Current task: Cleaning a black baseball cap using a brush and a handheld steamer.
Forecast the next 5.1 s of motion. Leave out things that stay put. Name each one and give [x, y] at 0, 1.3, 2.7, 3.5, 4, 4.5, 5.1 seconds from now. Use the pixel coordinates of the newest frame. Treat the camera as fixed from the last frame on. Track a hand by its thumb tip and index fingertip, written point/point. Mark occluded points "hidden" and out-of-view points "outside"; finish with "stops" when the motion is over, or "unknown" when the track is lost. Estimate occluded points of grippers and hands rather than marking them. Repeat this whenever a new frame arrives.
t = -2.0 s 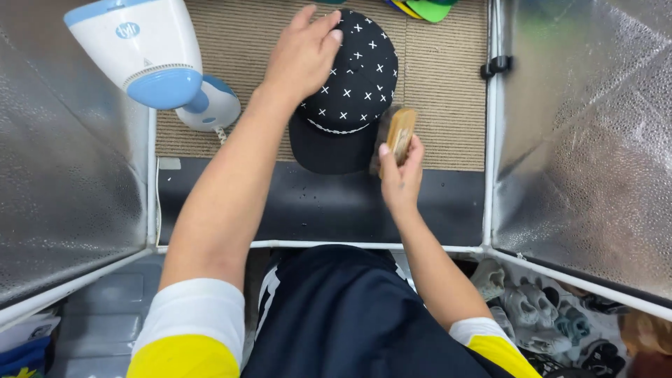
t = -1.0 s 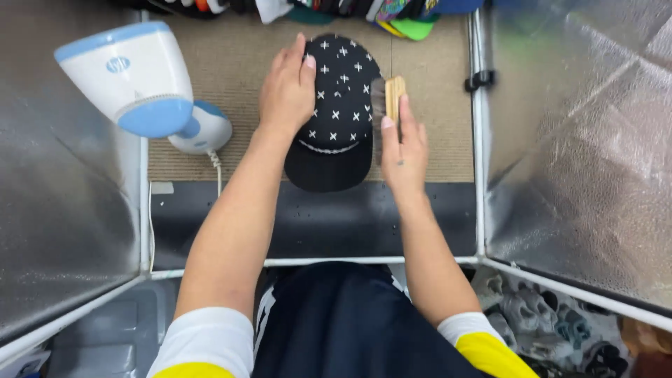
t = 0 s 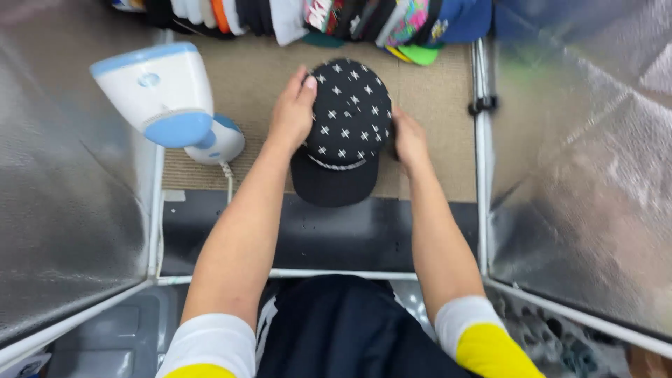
black baseball cap with white crosses: [342, 130] [342, 139] [338, 139] [354, 138] [348, 136] stops
wooden brush with dark bristles: [393, 131] [310, 59] [305, 73] [351, 109] [285, 121] [301, 78] [283, 150]
left hand: [311, 80]/[304, 68] [312, 71]/[304, 44] [307, 76]/[296, 77] [356, 137]/[350, 113] [291, 137]/[273, 116] [306, 91]/[293, 71] [288, 156]/[271, 143]
right hand: [396, 111]/[387, 108] [360, 145]/[399, 116] [356, 145]/[393, 123] [362, 137]/[400, 116] [355, 137]/[397, 113] [362, 141]/[398, 116] [371, 131]/[397, 112]

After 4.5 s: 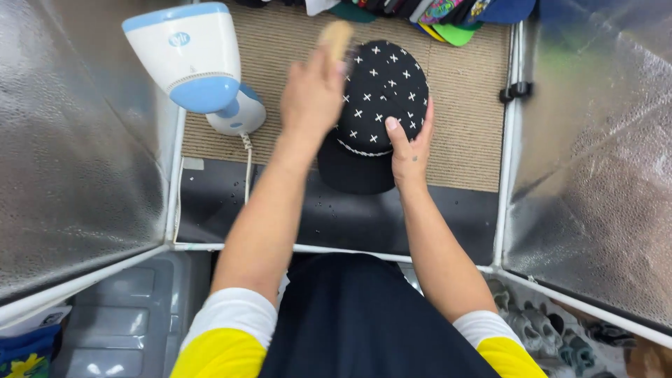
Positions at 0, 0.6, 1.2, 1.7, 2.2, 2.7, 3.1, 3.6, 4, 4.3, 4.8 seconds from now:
wooden brush with dark bristles: [335, 48] [308, 124] [385, 197] [318, 158] [398, 178] [461, 127] [470, 140] stops
white and blue handheld steamer: [208, 82] [208, 82] [208, 82] [208, 82] [208, 82] [208, 82] [223, 49] [312, 1] outside outside outside
left hand: [338, 63]/[325, 42] [312, 131]/[295, 116] [379, 216]/[390, 191] [323, 181]/[316, 152] [383, 209]/[379, 171] [254, 124]/[202, 114] [241, 64]/[206, 45] [354, 39]/[340, 12] [384, 37]/[385, 21] [412, 41]/[418, 21] [351, 33]/[353, 20]
right hand: [391, 120]/[430, 97] [401, 111]/[429, 93] [378, 80]/[392, 55] [379, 79]/[394, 54] [379, 197]/[403, 160] [445, 127]/[474, 106] [369, 121]/[383, 99] [368, 117]/[380, 103] stops

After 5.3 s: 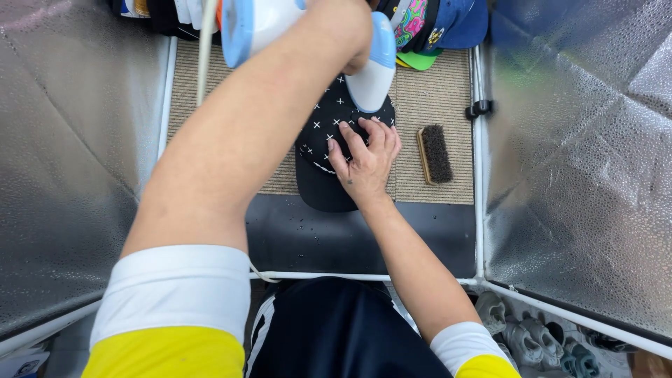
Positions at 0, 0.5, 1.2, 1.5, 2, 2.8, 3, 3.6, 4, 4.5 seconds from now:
white and blue handheld steamer: [304, 29] [275, 29] [319, 35] [259, 31] [323, 36] [246, 177] [245, 177] [251, 204] [258, 179] [253, 148]
left hand: [340, 66]/[335, 51] [310, 62]/[310, 49] [352, 68]/[346, 58] [290, 67]/[291, 48] [358, 68]/[351, 56] [263, 168]/[258, 159] [266, 169]/[265, 164] [272, 192]/[271, 191] [272, 172]/[266, 156] [275, 144]/[261, 125]
right hand: [331, 140]/[343, 126] [331, 140]/[342, 127] [333, 139]/[343, 126] [331, 140]/[342, 127] [332, 139]/[343, 127] [345, 102]/[364, 77] [349, 105]/[360, 76] [345, 102]/[349, 73] [338, 102]/[346, 79] [349, 96]/[347, 80]

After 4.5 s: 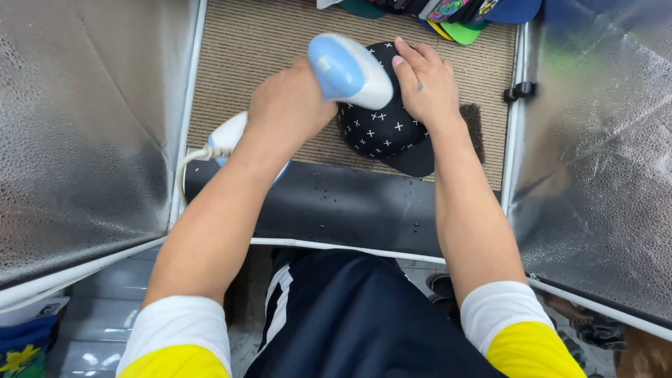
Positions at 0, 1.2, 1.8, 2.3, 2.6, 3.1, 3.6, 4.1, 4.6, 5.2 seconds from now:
white and blue handheld steamer: [299, 105] [310, 162] [309, 170] [312, 106] [299, 163] [320, 187] [314, 183] [308, 179] [305, 174] [304, 127]
left hand: [322, 103]/[307, 83] [325, 148]/[322, 147] [325, 154]/[321, 154] [332, 108]/[315, 86] [316, 168]/[286, 151] [342, 182]/[310, 164] [332, 165]/[325, 167] [327, 160]/[322, 162] [326, 156]/[320, 156] [326, 134]/[307, 109]
right hand: [400, 60]/[397, 43] [402, 58]/[401, 40] [401, 61]/[400, 42] [401, 58]/[398, 41] [401, 57]/[401, 39] [406, 54]/[422, 39] [391, 67]/[409, 38] [392, 66]/[408, 39] [392, 67]/[408, 40] [415, 59]/[408, 39]

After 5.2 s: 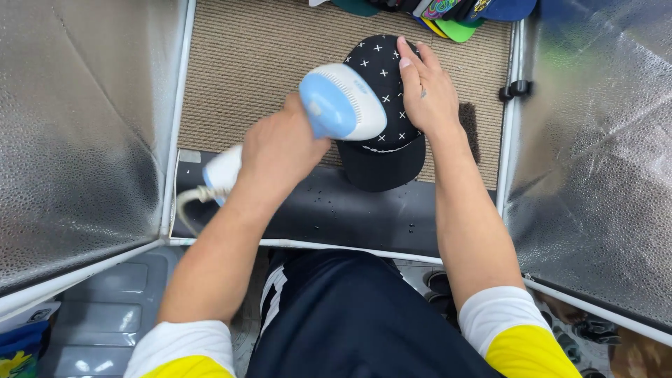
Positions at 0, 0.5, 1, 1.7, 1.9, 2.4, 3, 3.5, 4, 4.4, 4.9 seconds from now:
black baseball cap with white crosses: [384, 112] [384, 120] [379, 120] [377, 108] [381, 108] [386, 114] [382, 107] [365, 110] stops
white and blue handheld steamer: [294, 131] [315, 70] [296, 80] [296, 138] [295, 156] [317, 120] [321, 119] [310, 195] [320, 184] [322, 188] [314, 181]
left hand: [317, 138]/[298, 112] [335, 84]/[343, 54] [324, 83]/[326, 61] [313, 125]/[306, 129] [311, 157]/[280, 136] [332, 126]/[310, 104] [335, 98]/[321, 104] [329, 179]/[321, 180] [334, 171]/[328, 180] [337, 173]/[331, 178] [331, 170]/[318, 170]
right hand: [407, 61]/[400, 40] [411, 60]/[400, 43] [408, 63]/[402, 42] [397, 58]/[407, 38] [399, 58]/[409, 38] [409, 59]/[418, 42] [430, 75]/[419, 91] [388, 51]/[402, 34] stops

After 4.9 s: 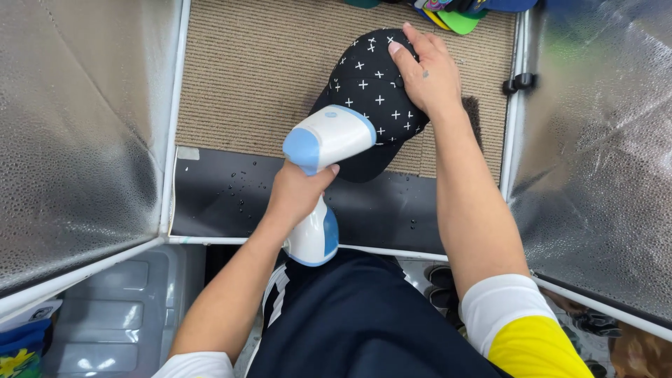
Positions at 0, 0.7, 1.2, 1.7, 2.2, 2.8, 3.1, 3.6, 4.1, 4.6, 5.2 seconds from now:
black baseball cap with white crosses: [373, 103] [389, 105] [389, 105] [381, 102] [382, 100] [381, 103] [382, 103] [380, 103] [383, 102] [381, 88] [384, 91]
white and blue handheld steamer: [316, 178] [349, 135] [477, 117] [513, 94] [516, 66] [514, 63] [509, 59] [518, 82] [516, 84] [450, 172] [452, 178]
left hand: [333, 167]/[320, 167] [377, 136]/[341, 99] [461, 169]/[459, 130] [403, 94]/[370, 57] [402, 97]/[360, 58] [403, 93]/[386, 41] [403, 93]/[386, 40] [402, 92]/[392, 46] [401, 89]/[393, 45] [388, 77]/[374, 37] [398, 80]/[388, 37]
right hand: [396, 45]/[407, 25] [498, 52]/[491, 44] [458, 142]/[486, 114] [489, 102]/[502, 79] [493, 80]/[508, 61] [479, 74]/[501, 65] [474, 71]/[500, 62] [483, 95]/[506, 73] [487, 75]/[510, 80] [438, 151]/[438, 157] [439, 157]/[442, 162]

